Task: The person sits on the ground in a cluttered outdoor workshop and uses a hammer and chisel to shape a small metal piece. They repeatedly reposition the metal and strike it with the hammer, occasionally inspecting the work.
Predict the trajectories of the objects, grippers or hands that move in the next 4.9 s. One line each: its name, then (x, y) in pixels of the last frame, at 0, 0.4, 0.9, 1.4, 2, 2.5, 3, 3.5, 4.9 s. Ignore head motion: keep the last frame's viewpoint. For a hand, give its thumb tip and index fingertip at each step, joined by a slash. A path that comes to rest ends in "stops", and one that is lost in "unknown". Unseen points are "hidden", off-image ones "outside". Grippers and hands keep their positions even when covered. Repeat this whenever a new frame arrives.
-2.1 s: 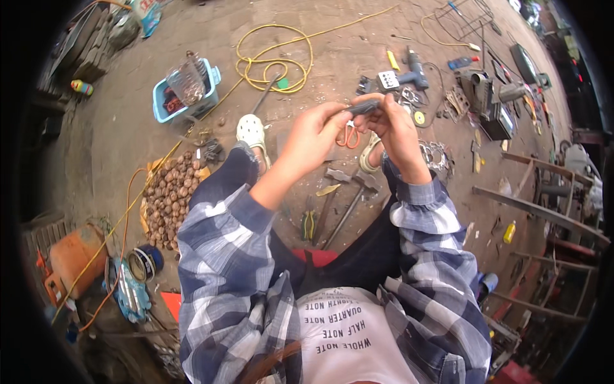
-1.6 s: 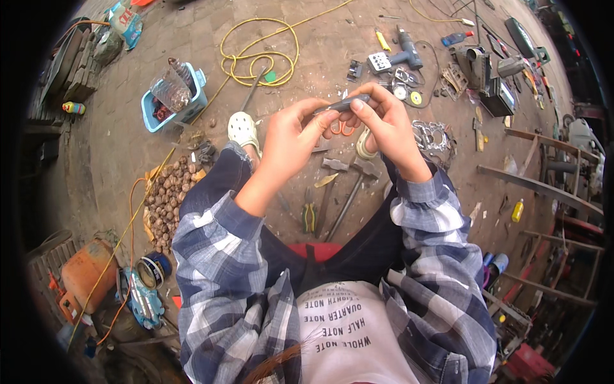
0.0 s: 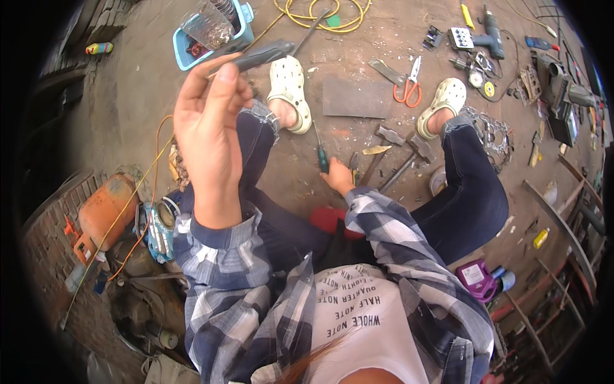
small dark metal piece: (259, 57) (230, 67) (215, 83) (269, 44) (311, 39) (430, 79) outside (359, 10) (379, 4)
green-handled screwdriver: (321, 154) (323, 155) (327, 144) (384, 82) hidden hidden (444, 65) stops
left hand: (228, 70)/(234, 58) (206, 77)/(212, 69) (184, 95)/(201, 79) (239, 50)/(248, 45) (280, 42)/(287, 39) (454, 87)/(443, 80) outside outside/(342, 6) outside
right hand: (323, 174)/(334, 164) (319, 171)/(332, 164) (329, 155)/(334, 155) (391, 95)/(389, 96) (376, 141)/(379, 146) (389, 94)/(388, 87) (539, 316)/(542, 305) (453, 204)/(444, 203) (454, 204)/(452, 202)

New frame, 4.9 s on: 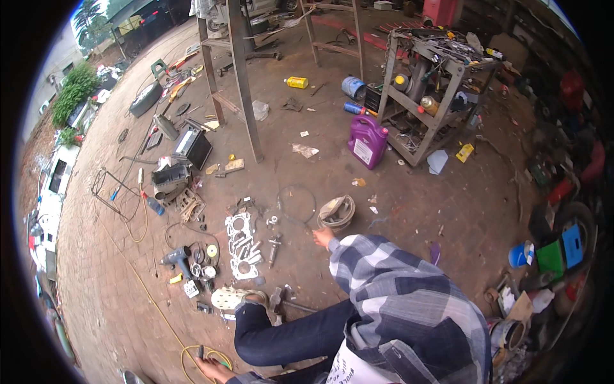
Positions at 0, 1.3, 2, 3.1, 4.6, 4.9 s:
small dark metal piece: (201, 352) outside (240, 368) outside outside outside
left hand: (191, 356)/(197, 355) outside (228, 372)/(235, 374) outside outside outside
right hand: (312, 231)/(313, 232) (230, 317)/(225, 314) (233, 369)/(234, 361) (199, 367)/(202, 364) outside outside

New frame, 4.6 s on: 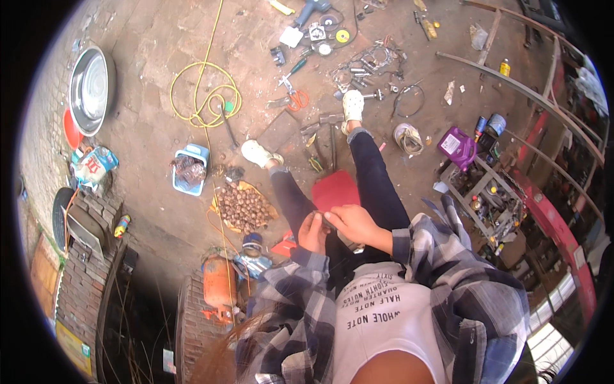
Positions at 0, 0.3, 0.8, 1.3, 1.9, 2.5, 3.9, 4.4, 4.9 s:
small dark metal piece: (324, 219) (313, 223) (379, 211) (487, 203) (532, 189) (537, 196) hidden hidden hidden
left hand: (317, 214)/(322, 212) (308, 223)/(315, 219) (377, 211)/(380, 208) (497, 199)/(482, 200) (539, 197)/(524, 192) (540, 205)/(526, 207) unknown
right hand: (328, 216)/(334, 219) (318, 235)/(321, 235) (384, 226)/(371, 225) (487, 213)/(478, 209) (529, 195)/(518, 189) (535, 209)/(526, 204) unknown

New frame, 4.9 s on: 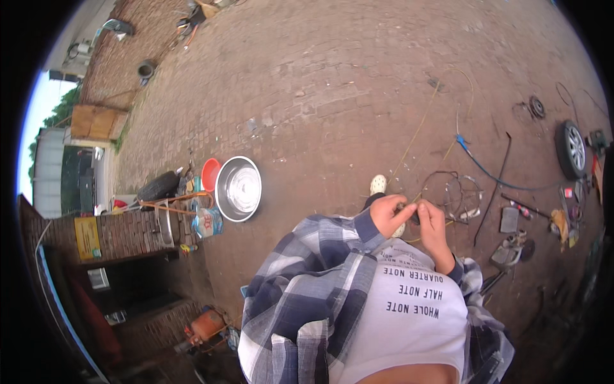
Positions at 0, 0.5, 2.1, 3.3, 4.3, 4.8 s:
small dark metal piece: (411, 205) (452, 114) (583, 87) hidden hidden (600, 130)
large brown-handled flat screwdriver: hidden hidden hidden hidden (605, 169) (580, 176)
left hand: (408, 206)/(403, 206) (451, 102)/(447, 113) unknown
right hand: (416, 204)/(414, 214) (455, 111)/(454, 114) (585, 87)/(581, 86) unknown

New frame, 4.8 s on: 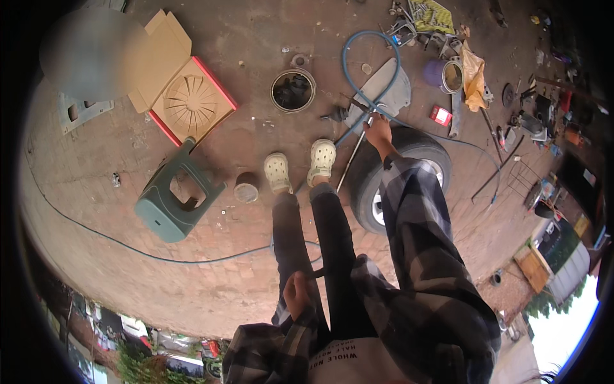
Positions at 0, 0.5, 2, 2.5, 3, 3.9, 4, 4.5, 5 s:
small dark metal piece: (315, 275) (320, 262) (424, 336) (398, 354) (442, 329) (523, 277) (529, 270) (538, 256) (552, 234)
large brown-handled flat screwdriver: (364, 108) (358, 110) (389, 356) (380, 363) (425, 342) (499, 291) (503, 289) (524, 277) (538, 251)
left hand: (296, 271)/(307, 279) (294, 265)/(308, 269) (418, 341)/(408, 341) (406, 351)/(398, 351) (448, 326)/(440, 329) (526, 276)/(520, 279) (532, 270)/(526, 272) (540, 255)/(536, 257) (554, 232)/(551, 235)
right hand: (366, 124)/(373, 116) (352, 112)/(360, 118) (376, 350)/(369, 348) (373, 364)/(368, 362) (419, 345)/(416, 341) (495, 297)/(493, 295) (498, 293)/(496, 292) (520, 279)/(517, 279) (535, 253)/(533, 252)

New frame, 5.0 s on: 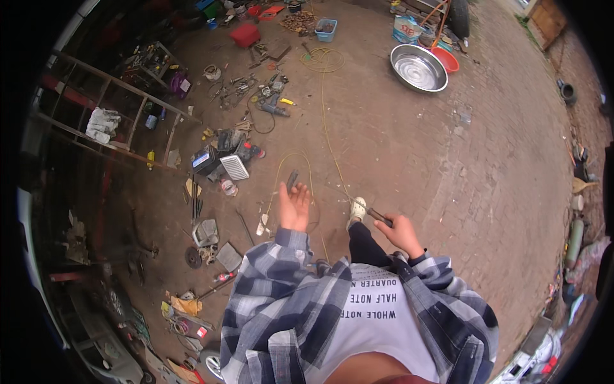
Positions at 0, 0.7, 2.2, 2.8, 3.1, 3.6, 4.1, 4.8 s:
small dark metal piece: (292, 180) (249, 63) outside outside outside (285, 22) (287, 35) (277, 29)
large brown-handled flat screwdriver: (370, 211) (298, 62) outside outside outside (258, 46) (296, 56) (270, 34)
left hand: (282, 179)/(294, 189) (244, 64)/(253, 67) outside outside outside (288, 18)/(282, 20) (287, 34)/(289, 32) (277, 27)/(281, 27)
right hand: (377, 220)/(383, 219) (311, 62)/(314, 61) outside outside outside (257, 45)/(251, 50) (292, 55)/(291, 61) (271, 29)/(271, 32)

